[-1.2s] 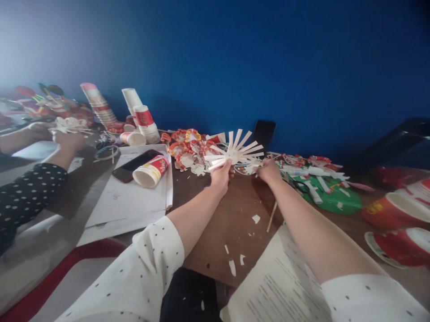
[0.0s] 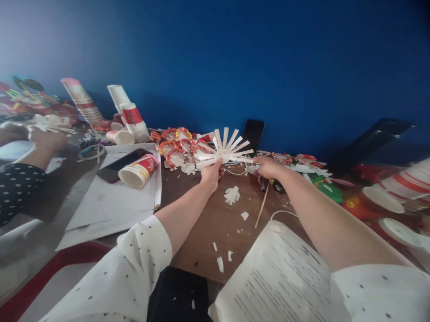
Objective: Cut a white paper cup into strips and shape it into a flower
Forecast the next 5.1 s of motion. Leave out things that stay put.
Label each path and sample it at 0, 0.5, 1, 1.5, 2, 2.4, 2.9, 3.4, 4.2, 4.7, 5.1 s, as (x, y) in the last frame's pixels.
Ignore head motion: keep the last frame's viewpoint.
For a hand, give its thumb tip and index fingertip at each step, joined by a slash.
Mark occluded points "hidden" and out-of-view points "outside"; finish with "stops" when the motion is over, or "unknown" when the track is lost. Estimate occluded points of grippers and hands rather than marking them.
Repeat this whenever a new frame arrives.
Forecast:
white paper cup cut into radiating strips: (224, 155) (223, 154) (231, 160) (241, 166) (247, 172) stops
white paper figure cutout: hidden (255, 167) (239, 185) (240, 183) (242, 184) (241, 183) (252, 194) (234, 172) (245, 194) (244, 198) (242, 199)
white glue tube: (300, 188) (300, 188) (300, 188) (300, 188) (300, 188) (298, 185) (283, 164) (272, 165) (272, 169) (267, 171) (265, 172)
left hand: (222, 158)/(221, 162) (223, 158)/(222, 163) (230, 166)/(229, 168) (238, 166)/(234, 175) (243, 177)/(238, 179) (245, 177)/(239, 178) (254, 189)/(251, 194) (236, 166)/(235, 171) (249, 187)/(245, 191) (253, 186)/(247, 183) (254, 187)/(242, 181)
right hand: (255, 172)/(250, 164) (255, 162)/(253, 161) (246, 180)/(245, 181) (247, 178)/(247, 179) (254, 174)/(251, 176) (296, 187)/(299, 187) (281, 168)/(279, 165) (276, 168)/(275, 164) (268, 170)/(271, 167) (264, 170)/(264, 173) (263, 170)/(263, 177)

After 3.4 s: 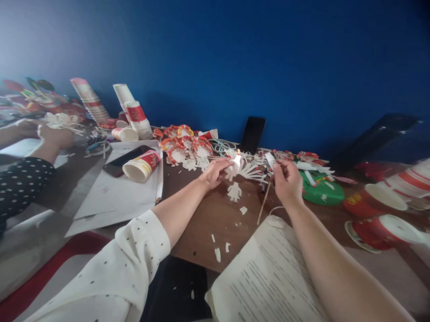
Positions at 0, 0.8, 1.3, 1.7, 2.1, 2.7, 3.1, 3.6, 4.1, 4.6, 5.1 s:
white paper figure cutout: (233, 167) (244, 189) (243, 193) (241, 195) (242, 193) (244, 192) (242, 187) stops
white glue tube: (271, 161) (271, 165) (265, 167) (263, 168) (268, 167) (273, 167) (270, 168) (265, 170) stops
left hand: (235, 162)/(235, 167) (248, 183)/(244, 186) (251, 182)/(247, 179) (253, 183)/(241, 177) (248, 197)/(237, 187) (250, 182)/(248, 179) (248, 179)/(247, 180) stops
right hand: (275, 163)/(274, 161) (267, 166)/(270, 163) (263, 165)/(263, 169) (262, 165)/(262, 173) (267, 164)/(267, 172) (271, 163)/(269, 167) (267, 166)/(269, 168) (261, 168)/(266, 171) (257, 171)/(264, 172) stops

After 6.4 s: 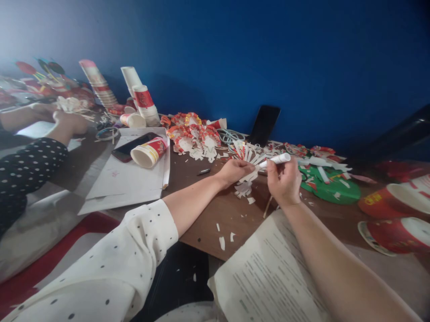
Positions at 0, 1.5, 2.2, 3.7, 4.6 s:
white paper cup cut into radiating strips: (247, 155) (247, 155) (250, 154) (256, 155) (256, 157)
white glue tube: (275, 160) (279, 160) (275, 166) (268, 171) (270, 169)
left hand: (256, 167)/(255, 169) (255, 167)/(255, 169) (254, 161)/(251, 162) (251, 162)/(247, 163) (253, 164)/(246, 165)
right hand: (269, 163)/(275, 163) (270, 162)/(276, 161) (262, 162)/(268, 169) (254, 174)/(261, 177) (256, 170)/(258, 172)

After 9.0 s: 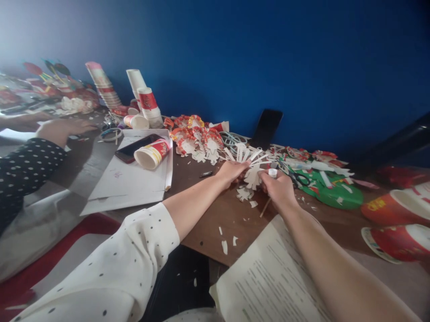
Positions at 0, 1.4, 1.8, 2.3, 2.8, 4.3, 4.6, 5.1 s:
white paper figure cutout: (253, 177) (250, 176) (255, 179) (257, 200) (240, 192) (240, 180) stops
white glue tube: (272, 174) hidden hidden hidden hidden (288, 186) stops
black pen: hidden (274, 172) (281, 164) (280, 161) (273, 175) (254, 185) (258, 180) (271, 179)
right hand: (260, 173)/(261, 176) (271, 176)/(274, 173) (279, 169)/(285, 155) (283, 166)/(278, 156) (266, 173)/(268, 164) (246, 179)/(240, 170) (252, 173)/(249, 164) (257, 173)/(252, 165)

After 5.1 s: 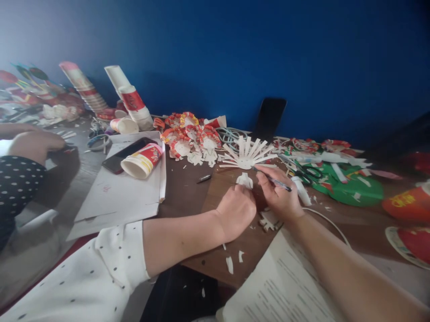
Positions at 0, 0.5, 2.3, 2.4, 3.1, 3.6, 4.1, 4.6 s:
black pen: (277, 182) (280, 180) (266, 181) stops
white marker with pink cap: (339, 173) (339, 173) (339, 173) (339, 173) (340, 170) (341, 156) (338, 152) (327, 159)
right hand: (261, 176)/(255, 166) (267, 173)/(262, 166) (359, 164)/(359, 159) (373, 167)/(374, 159) (340, 175)/(345, 173) (382, 155)/(376, 153) (360, 160)/(357, 157) (302, 172)/(306, 169)

